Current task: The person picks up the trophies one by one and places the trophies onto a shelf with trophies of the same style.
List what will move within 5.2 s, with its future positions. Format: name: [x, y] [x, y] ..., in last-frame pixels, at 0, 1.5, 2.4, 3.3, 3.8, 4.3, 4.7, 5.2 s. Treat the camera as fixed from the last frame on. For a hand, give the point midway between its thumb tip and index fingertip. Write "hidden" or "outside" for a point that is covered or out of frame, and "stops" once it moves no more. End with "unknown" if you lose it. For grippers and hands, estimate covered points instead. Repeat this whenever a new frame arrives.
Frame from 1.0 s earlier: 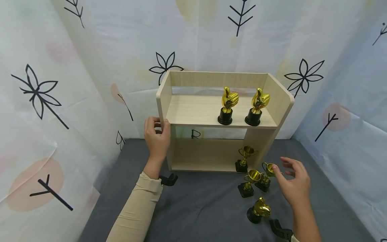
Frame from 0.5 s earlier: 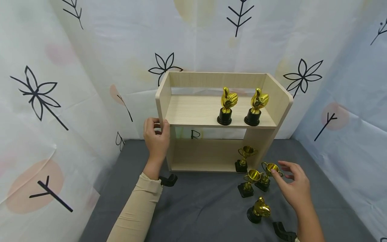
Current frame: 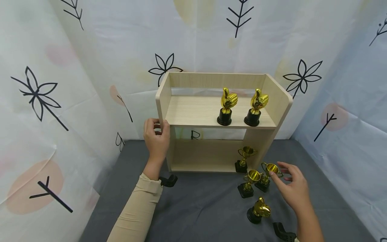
right hand: [274, 168] [275, 177] [265, 199] [263, 203] [261, 204] stops

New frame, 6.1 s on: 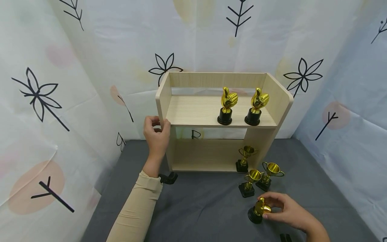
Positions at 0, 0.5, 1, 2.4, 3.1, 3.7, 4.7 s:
gold thumbs-up trophy with black round base: [259, 210] [259, 211] [258, 211] [253, 204] [250, 197] [247, 188] [244, 176]
right hand: [261, 207] [262, 208] [260, 206] [257, 198] [254, 192] [251, 185] [247, 171]

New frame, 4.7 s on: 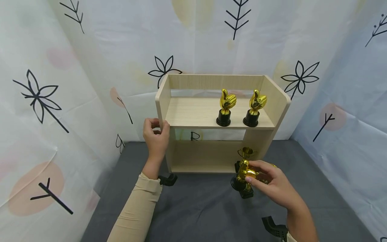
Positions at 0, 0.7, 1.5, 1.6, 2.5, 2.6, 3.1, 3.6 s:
gold thumbs-up trophy with black round base: [242, 176] [241, 165] [235, 158] [233, 157] [227, 150] [225, 149] [223, 145] [222, 142]
right hand: [246, 172] [246, 163] [240, 157] [239, 156] [231, 149] [230, 149] [228, 145] [226, 142]

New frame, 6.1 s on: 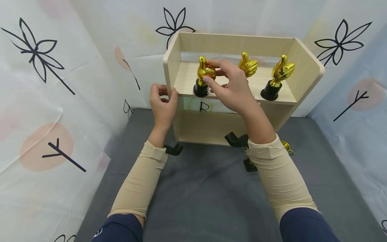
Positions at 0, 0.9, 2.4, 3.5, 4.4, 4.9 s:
right hand: [204, 70] [200, 64] [203, 65] [206, 81] [214, 103] [224, 113]

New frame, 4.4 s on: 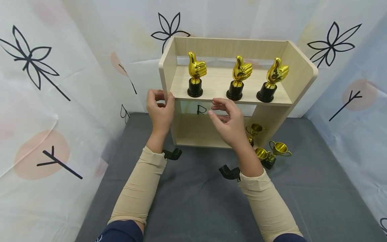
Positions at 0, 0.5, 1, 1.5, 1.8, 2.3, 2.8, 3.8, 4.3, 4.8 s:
right hand: [210, 106] [220, 116] [225, 121] [231, 127] [239, 128] [248, 130] [254, 133] [258, 140] [257, 144] [256, 147]

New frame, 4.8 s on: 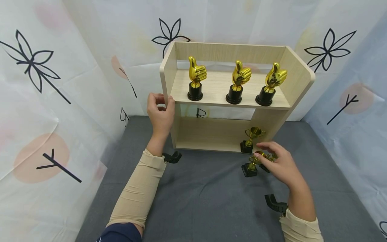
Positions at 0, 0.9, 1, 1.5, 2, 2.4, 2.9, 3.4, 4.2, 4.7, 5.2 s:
right hand: [255, 150] [256, 154] [256, 154] [256, 155] [256, 155] [255, 156] stops

